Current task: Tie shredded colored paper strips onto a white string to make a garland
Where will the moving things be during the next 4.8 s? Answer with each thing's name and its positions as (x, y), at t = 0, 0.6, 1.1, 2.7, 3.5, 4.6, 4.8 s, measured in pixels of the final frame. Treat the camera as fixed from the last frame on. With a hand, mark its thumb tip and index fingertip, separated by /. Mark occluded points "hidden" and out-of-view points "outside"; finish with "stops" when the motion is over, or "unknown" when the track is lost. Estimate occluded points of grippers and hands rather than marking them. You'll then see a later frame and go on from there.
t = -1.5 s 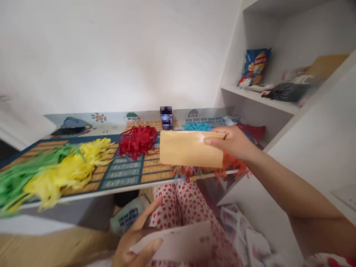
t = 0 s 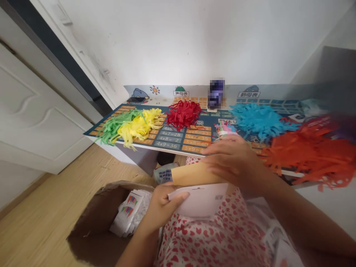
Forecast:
glossy tan sticker backing sheet: (197, 177) (201, 179) (193, 184) (210, 186) (201, 191) (194, 184) (194, 185)
white tassel bunting package: (199, 201) (202, 202) (199, 201) (203, 202) (209, 202) (204, 200) (204, 200)
left hand: (186, 192)/(188, 201) (190, 196)/(195, 199) (188, 195)/(194, 192) (189, 198)/(195, 195) (197, 200)/(203, 196) (197, 197)/(204, 191) (197, 197)/(204, 193)
right hand: (208, 168)/(203, 161) (202, 164)/(203, 171) (207, 179)/(204, 179) (232, 176)/(233, 173) unknown

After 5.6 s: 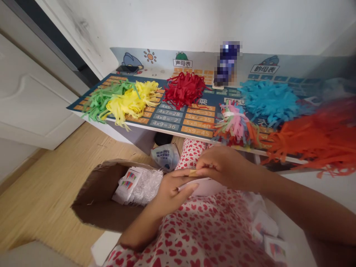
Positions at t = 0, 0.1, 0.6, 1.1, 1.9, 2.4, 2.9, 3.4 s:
glossy tan sticker backing sheet: (193, 173) (193, 172) (192, 168) (192, 170) (189, 165) (191, 159) (186, 155) (183, 152)
white tassel bunting package: (203, 187) (203, 186) (202, 185) (201, 184) (199, 184) (197, 181) (193, 177) (191, 176)
left hand: (196, 185)/(203, 177) (195, 185)/(203, 176) (195, 182)/(204, 173) (195, 183)/(203, 174) (195, 175)/(201, 174) (190, 170)/(191, 177) (185, 165)/(184, 172) (182, 163)/(180, 172)
right hand: (196, 169)/(201, 175) (196, 168)/(200, 174) (197, 164)/(202, 170) (195, 164)/(195, 170) (195, 161)/(197, 164) (194, 153)/(194, 156) (190, 149)/(191, 153) (183, 150)/(185, 152)

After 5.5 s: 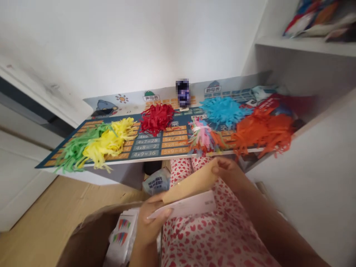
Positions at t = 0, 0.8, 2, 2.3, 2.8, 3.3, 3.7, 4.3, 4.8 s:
glossy tan sticker backing sheet: (192, 185) (209, 174) (208, 179) (204, 182) (205, 179) (177, 179) (156, 171) (170, 178) (172, 175)
white tassel bunting package: (186, 205) (193, 247) stops
left hand: (169, 208)/(171, 204) (181, 176)/(165, 159) (186, 172)/(184, 175) (180, 167)/(177, 169) (178, 169)/(175, 171) (167, 204)/(174, 192) (162, 196)/(158, 181) (151, 182)/(148, 172) (153, 185)/(150, 174)
right hand: (212, 167)/(209, 166) (224, 165)/(222, 166) (224, 165)/(224, 169) (220, 166)/(215, 163) (219, 164)/(217, 168) (207, 207)/(197, 209) (195, 197)/(190, 186) (196, 192)/(192, 194) (197, 183)/(192, 186)

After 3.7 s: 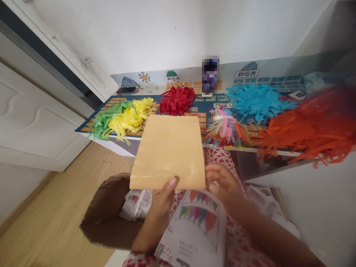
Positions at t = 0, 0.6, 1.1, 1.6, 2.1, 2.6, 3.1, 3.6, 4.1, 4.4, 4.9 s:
glossy tan sticker backing sheet: (170, 152) (182, 162) (184, 160) (185, 160) (179, 159) (185, 162) (189, 163) (191, 165) (192, 166) (177, 156) (170, 159)
left hand: (173, 177)/(170, 162) (163, 162)/(162, 152) (165, 165)/(163, 154) (163, 168)/(162, 157) (159, 168)/(158, 160) (165, 169)/(165, 160) (168, 169)/(170, 163) (170, 172)/(171, 166) (171, 170)/(172, 165) (161, 158)/(159, 152) (151, 154)/(148, 148)
right hand: (206, 185)/(202, 174) (206, 181)/(202, 181) (210, 173)/(203, 174) (211, 170)/(207, 178) (208, 174)/(208, 184) (210, 162)/(204, 165) (212, 159)/(205, 164) (216, 153)/(213, 163) (222, 149)/(212, 155) (204, 172)/(198, 168) (200, 173)/(197, 179)

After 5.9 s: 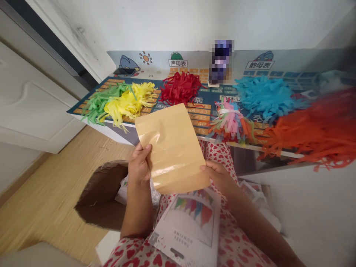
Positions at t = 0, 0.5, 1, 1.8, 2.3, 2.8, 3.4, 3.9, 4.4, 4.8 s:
glossy tan sticker backing sheet: (171, 150) (175, 147) (178, 146) (181, 148) (185, 152) (191, 156) (193, 159) (183, 154) (183, 155) (187, 162)
left hand: (153, 145)/(149, 135) (157, 147)/(154, 138) (158, 150)/(156, 142) (161, 154)/(159, 144) (165, 157)/(166, 151) (170, 161)/(171, 154) (172, 165)/(173, 159) (152, 154)/(149, 140) (162, 175)/(158, 164) (162, 176)/(160, 167)
right hand: (200, 166)/(196, 171) (202, 162)/(195, 166) (205, 158)/(196, 161) (208, 155)/(199, 156) (212, 151)/(205, 156) (221, 142)/(211, 148) (224, 143)/(211, 147) (207, 161)/(200, 159) (206, 176)/(200, 151) (208, 180)/(203, 171)

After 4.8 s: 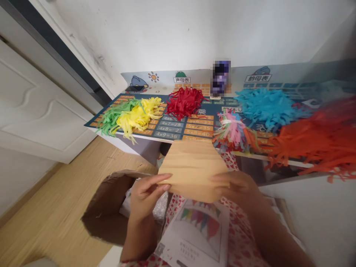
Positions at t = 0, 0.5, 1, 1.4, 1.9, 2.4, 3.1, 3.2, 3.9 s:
glossy tan sticker backing sheet: (192, 171) (204, 174) (216, 184) (217, 181) (214, 181) (208, 176) (212, 182) (212, 183) (215, 183)
left hand: (170, 184)/(167, 176) (178, 190)/(178, 191) (198, 169)/(197, 172) (215, 178)/(217, 179) (208, 173)/(212, 176) (193, 162)/(193, 162) (191, 170)/(194, 171) (189, 169)/(194, 171) (199, 174)/(200, 174)
right hand: (214, 189)/(209, 180) (235, 185)/(233, 187) (244, 172)/(239, 174) (223, 180)/(223, 186) (221, 176)/(221, 182) (234, 171)/(230, 170) (238, 170)/(233, 173) (239, 172)/(233, 174) (240, 176)/(236, 179)

